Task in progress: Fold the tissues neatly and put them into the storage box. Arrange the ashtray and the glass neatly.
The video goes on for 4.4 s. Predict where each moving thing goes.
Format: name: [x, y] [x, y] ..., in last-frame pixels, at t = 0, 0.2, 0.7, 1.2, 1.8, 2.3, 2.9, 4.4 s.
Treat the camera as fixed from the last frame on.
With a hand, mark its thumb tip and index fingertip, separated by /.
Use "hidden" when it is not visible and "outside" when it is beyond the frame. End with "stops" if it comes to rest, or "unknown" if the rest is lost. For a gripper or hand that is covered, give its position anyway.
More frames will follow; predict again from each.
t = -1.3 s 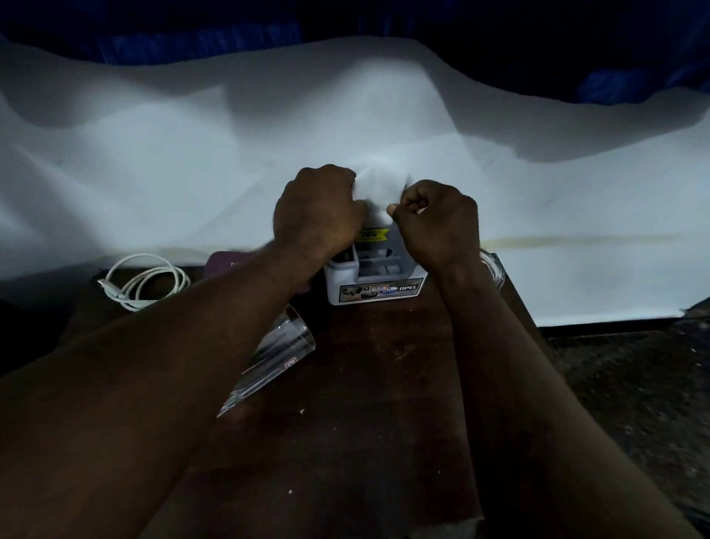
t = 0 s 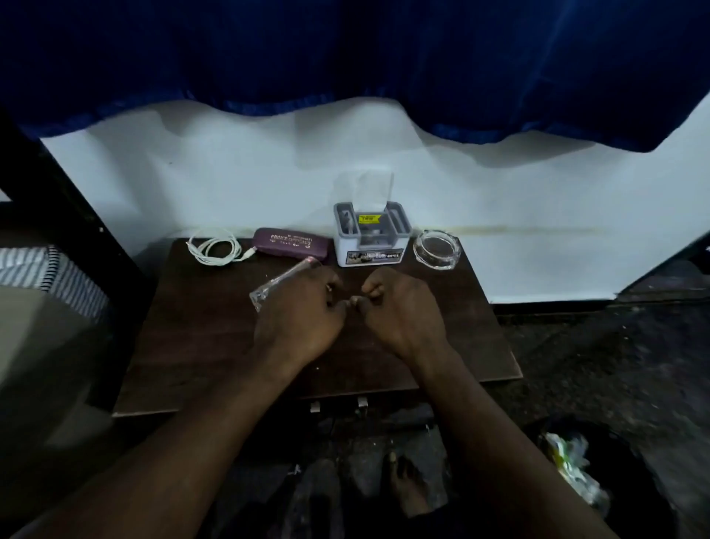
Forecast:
round glass ashtray: [437, 249] [437, 249] [437, 249] [429, 241] [432, 227] [437, 250] [431, 252] [421, 241]
clear drinking glass: [280, 286] [280, 286] [280, 286] [280, 286] [280, 286] [280, 286] [280, 286] [333, 274]
left hand: [347, 301]/[339, 294] [362, 301]/[364, 288] [401, 290]/[404, 258] [399, 287]/[405, 254] [400, 279]/[405, 250] [401, 288]/[401, 256] [403, 297]/[401, 256] [364, 275]/[342, 245]
right hand: [357, 301]/[365, 294] [372, 304]/[374, 297] [414, 257]/[430, 249] [407, 252]/[444, 227] [432, 219]/[434, 237] [441, 241]/[436, 253] [427, 250]/[429, 261] [359, 269]/[357, 265]

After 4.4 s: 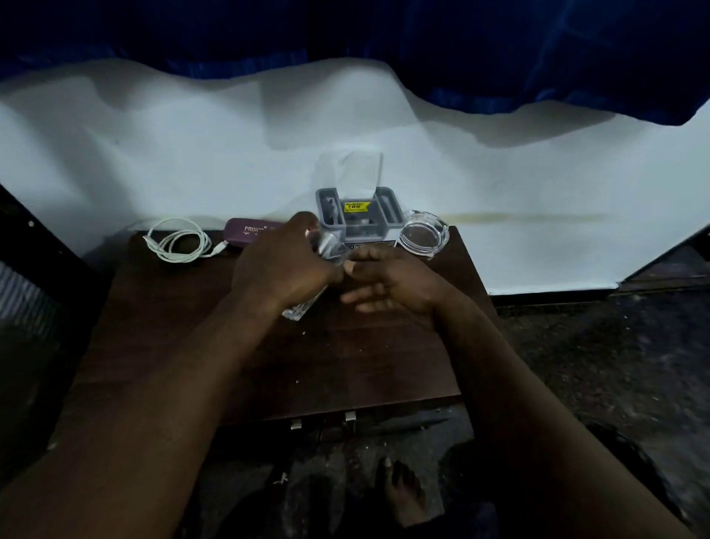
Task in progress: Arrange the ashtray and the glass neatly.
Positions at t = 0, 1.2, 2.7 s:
clear drinking glass: [313, 275] [442, 204] [430, 207]
left hand: [350, 275]/[324, 239] [400, 202]/[383, 211] [297, 246]/[302, 223]
right hand: [344, 268]/[342, 263] [431, 208]/[436, 204] [418, 217]/[461, 188]

